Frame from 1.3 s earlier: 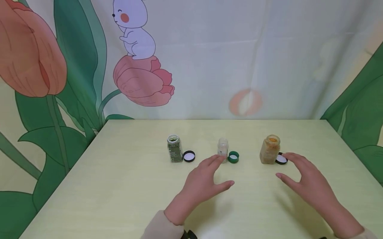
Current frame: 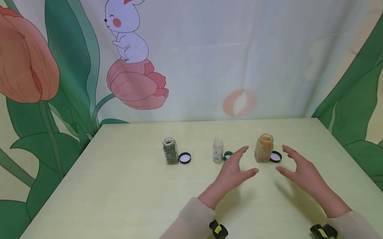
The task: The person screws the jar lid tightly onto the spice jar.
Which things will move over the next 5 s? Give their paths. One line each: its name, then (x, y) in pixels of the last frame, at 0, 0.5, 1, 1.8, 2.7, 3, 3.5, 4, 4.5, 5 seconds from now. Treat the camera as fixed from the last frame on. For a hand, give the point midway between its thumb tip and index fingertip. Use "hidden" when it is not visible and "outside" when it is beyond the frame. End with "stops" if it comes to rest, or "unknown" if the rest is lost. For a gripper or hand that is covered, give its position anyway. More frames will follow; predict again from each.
left hand: (242, 153) (245, 149) (249, 146) (251, 144) (252, 142) (251, 142) (252, 143) (251, 143) (250, 145) (248, 147)

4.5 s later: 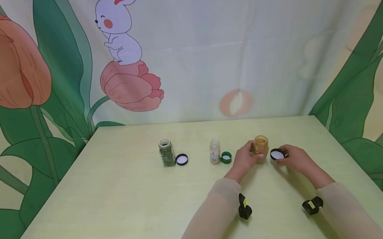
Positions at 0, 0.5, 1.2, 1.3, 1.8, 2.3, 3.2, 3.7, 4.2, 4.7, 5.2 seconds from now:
glass jar of orange spice: (260, 148) (258, 150) (256, 153) (256, 154) (255, 156) (254, 158) (249, 163) (244, 166) (240, 168) (235, 170) (226, 173)
black screw lid with white liner: (278, 155) (278, 154) (278, 154) (278, 154) (275, 154) (272, 154) (267, 157) (263, 159) (259, 161) (256, 162) (253, 163)
left hand: (247, 145) (245, 146) (244, 151) (243, 151) (241, 153) (240, 156) (237, 160) (233, 163) (229, 165) (225, 166) (218, 166)
right hand: (265, 152) (264, 152) (263, 153) (264, 152) (260, 153) (258, 153) (253, 156) (248, 158) (245, 159) (243, 160) (240, 161)

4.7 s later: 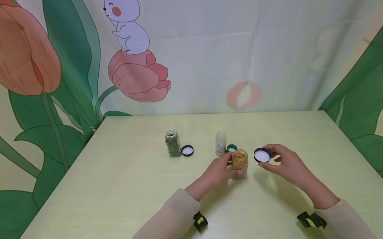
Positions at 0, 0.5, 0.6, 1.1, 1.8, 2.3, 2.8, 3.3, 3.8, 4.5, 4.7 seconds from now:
glass jar of orange spice: (240, 163) (231, 165) (230, 165) (227, 165) (225, 166) stops
black screw lid with white liner: (262, 155) (258, 156) (257, 157) (249, 157) (242, 157) (241, 158) (240, 158) (240, 158) (239, 157) (238, 156) (237, 155)
left hand: (230, 158) (223, 158) (222, 158) (220, 159) stops
right hand: (248, 153) (245, 154) (244, 154) (237, 154) (231, 154) (230, 155) (229, 156) (229, 155) (227, 155) (226, 153) (225, 152)

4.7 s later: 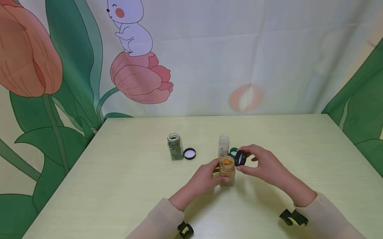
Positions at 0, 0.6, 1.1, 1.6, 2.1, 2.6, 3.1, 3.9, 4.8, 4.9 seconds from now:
black screw lid with white liner: (240, 159) (236, 157) (231, 157) (228, 158) (227, 159) stops
right hand: (228, 156) (224, 154) (221, 156) (218, 157) stops

